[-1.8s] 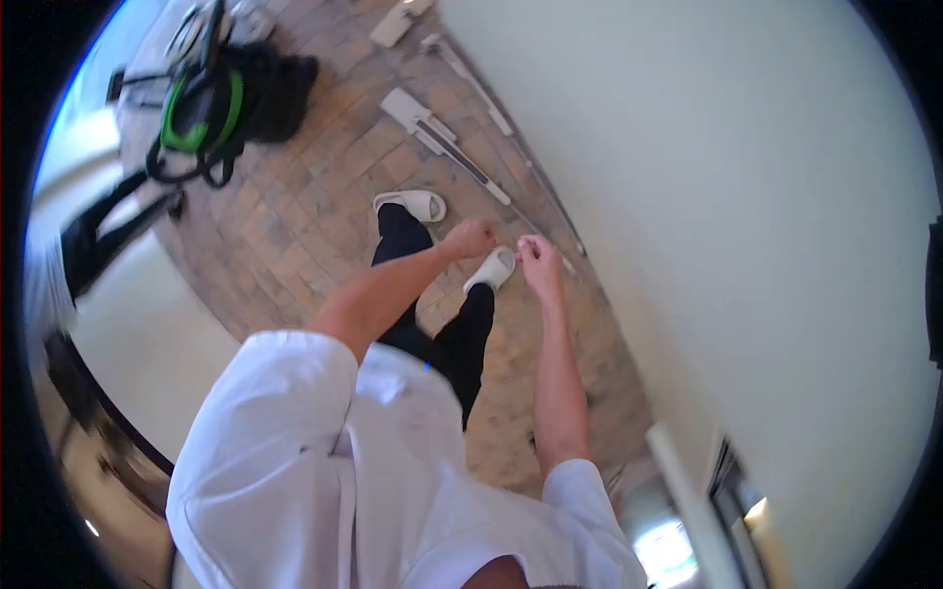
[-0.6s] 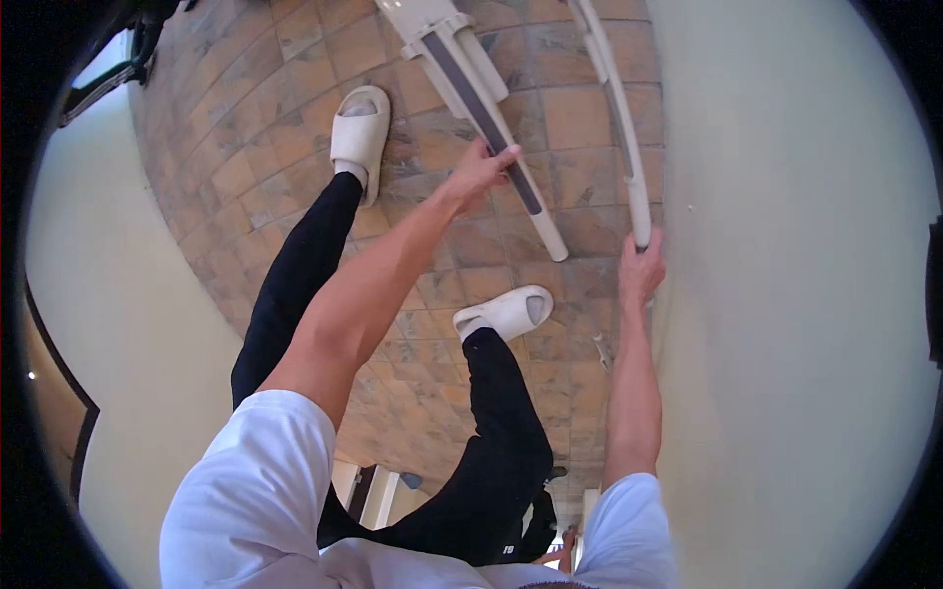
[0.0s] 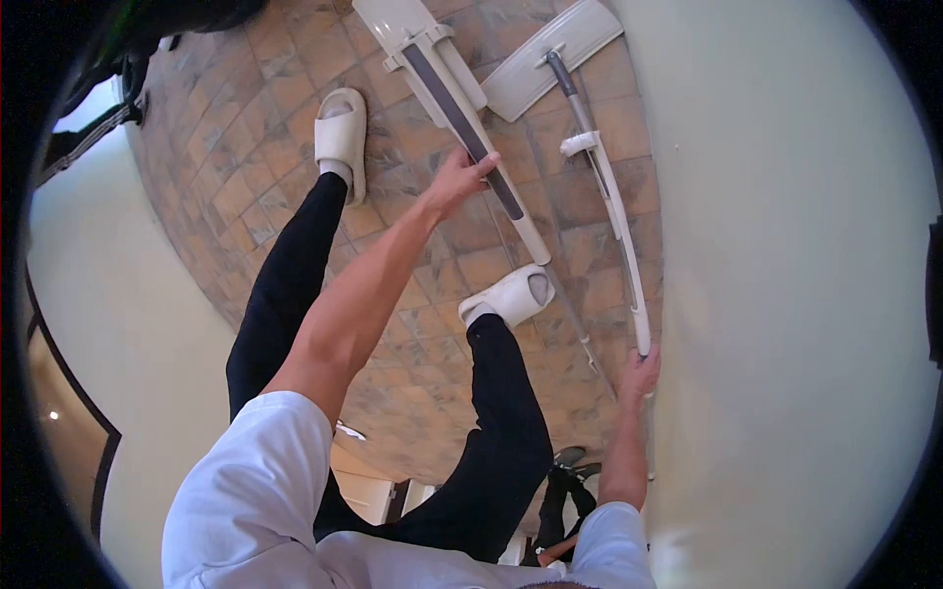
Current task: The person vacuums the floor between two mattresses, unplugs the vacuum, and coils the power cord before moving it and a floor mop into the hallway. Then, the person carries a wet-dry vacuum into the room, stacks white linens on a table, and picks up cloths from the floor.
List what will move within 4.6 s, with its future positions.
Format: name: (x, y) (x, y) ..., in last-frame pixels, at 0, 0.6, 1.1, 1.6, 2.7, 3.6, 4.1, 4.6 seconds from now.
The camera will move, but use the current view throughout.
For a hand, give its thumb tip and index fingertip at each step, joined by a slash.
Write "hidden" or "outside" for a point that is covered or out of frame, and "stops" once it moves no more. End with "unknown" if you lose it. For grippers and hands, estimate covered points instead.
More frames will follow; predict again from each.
white flat mop with grey stripe: (479, 155) (513, 170) (499, 168) (504, 167) (557, 140) hidden hidden hidden
white flat mop with grey stripe: (631, 265) (625, 251) (626, 240) (623, 265) (638, 191) hidden hidden hidden
left hand: (497, 151)/(492, 152) (531, 173)/(519, 168) (513, 170)/(506, 165) (522, 100)/(473, 68) (556, 94)/(536, 86) (54, 309)/(59, 305) unknown
right hand: (636, 344)/(651, 338) (629, 292)/(647, 281) (621, 274)/(633, 273) (625, 304)/(636, 304) (632, 237)/(656, 224) unknown

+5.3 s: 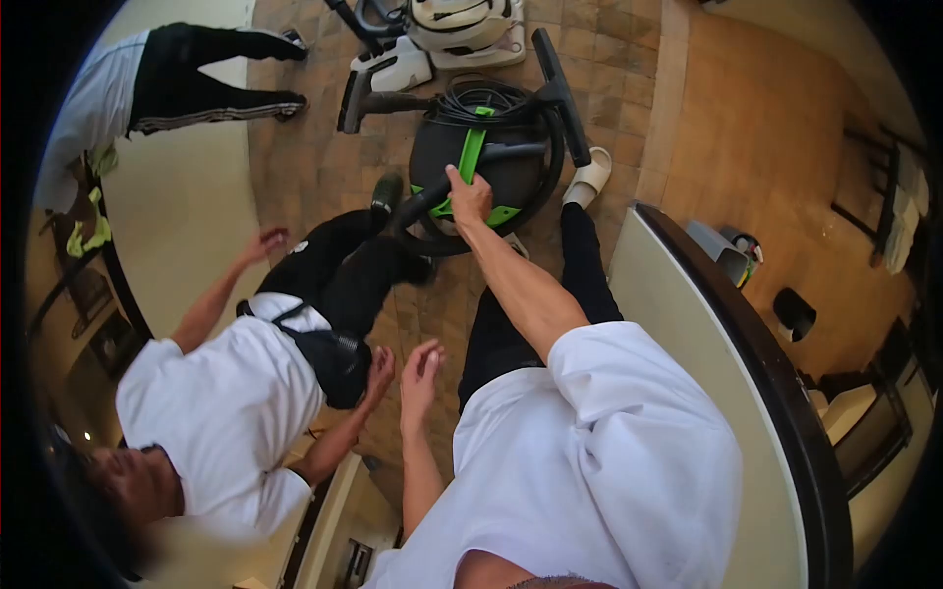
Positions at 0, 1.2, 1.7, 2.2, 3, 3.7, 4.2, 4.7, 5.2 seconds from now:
black and green wet-dry vacuum: (479, 162) (461, 315) (470, 333) (449, 340) (419, 298) (482, 319) (524, 326) (675, 404) (733, 421)
left hand: (434, 350)/(436, 340) (396, 416)/(400, 411) (318, 301)/(331, 270) (264, 218)/(273, 203) (292, 89)/(302, 88) (385, 8)/(392, 11) outside (802, 74)/(787, 64) (661, 125)/(649, 120)
right hand: (451, 162)/(458, 177) (451, 310)/(464, 311) (459, 330)/(471, 333) (455, 360)/(468, 356) (436, 378)/(430, 369) (480, 377)/(474, 372) (515, 390)/(494, 383) (672, 461)/(651, 452) (738, 466)/(723, 461)

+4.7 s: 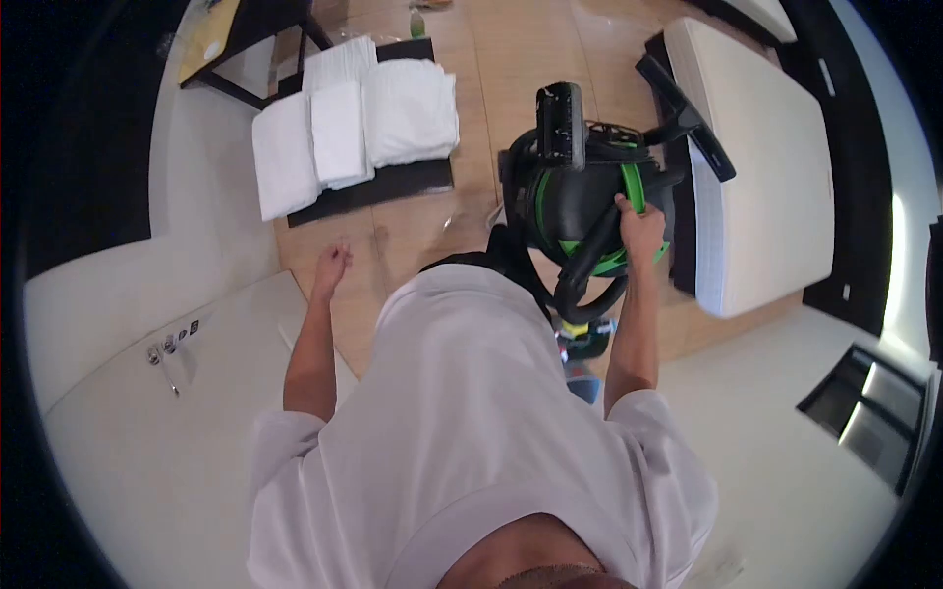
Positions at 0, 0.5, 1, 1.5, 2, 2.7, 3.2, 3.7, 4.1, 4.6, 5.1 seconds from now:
black and green wet-dry vacuum: (584, 209) (598, 130) (597, 79) (584, 79) (591, 86) (651, 97) stops
small dark table with folded white linens: (358, 135) (358, 135) (358, 135) (358, 135) (358, 135) (358, 135) (358, 135) (358, 135) (321, 158) (318, 161) (323, 153)
left hand: (344, 246)/(347, 251) (425, 292)/(427, 295) (414, 182)/(418, 189) (487, 241)/(493, 247) (499, 206)/(513, 219) (436, 286)/(458, 285) (308, 292)/(323, 298) (250, 214)/(258, 220) (283, 184)/(291, 186) (272, 186)/(282, 191) (253, 271)/(264, 272)
right hand: (619, 194)/(632, 207) (633, 71)/(644, 84) (620, 30)/(629, 44) (606, 34)/(611, 47) (606, 39)/(614, 57) (583, 200)/(589, 209) (527, 144)/(528, 154) (446, 67)/(447, 79) (419, 69)/(425, 84) (415, 77)/(423, 91) (409, 86)/(423, 98)

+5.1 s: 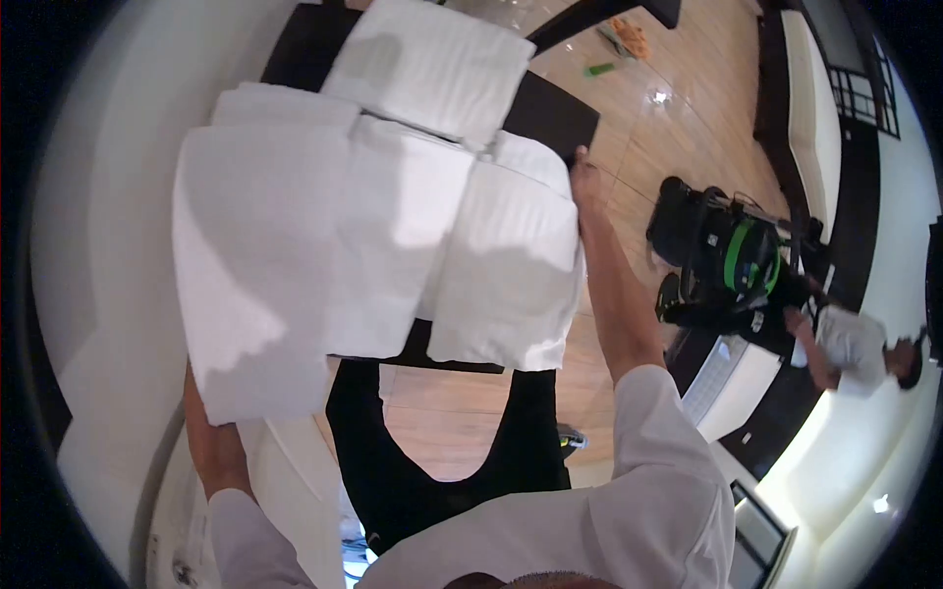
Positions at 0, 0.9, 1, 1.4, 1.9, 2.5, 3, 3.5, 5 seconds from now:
small dark table with folded white linens: (398, 206) (373, 205) stops
orange cloth: (629, 35) (629, 35) (629, 35) (629, 35) (629, 35) (629, 35) (629, 35) (663, 92) (687, 119)
grey-green cloth: (580, 10) (580, 10) (580, 10) (580, 10) (580, 10) (580, 10) (580, 10) (630, 75) (677, 109)
left hand: (190, 361)/(206, 351) (184, 356)/(197, 343) (224, 414)/(233, 405) (543, 449)/(536, 443) (618, 319)/(602, 319) (781, 106)/(765, 115) (773, 99)/(761, 103) (692, 73)/(685, 75) (697, 96)/(690, 95)
right hand: (580, 141)/(572, 162) (640, 250)/(645, 250) (680, 257)/(680, 257) (670, 432)/(670, 436) (814, 281)/(808, 280) (786, 246)/(779, 248) (816, 153)/(810, 159) (691, 86)/(690, 91) (718, 95)/(714, 94)

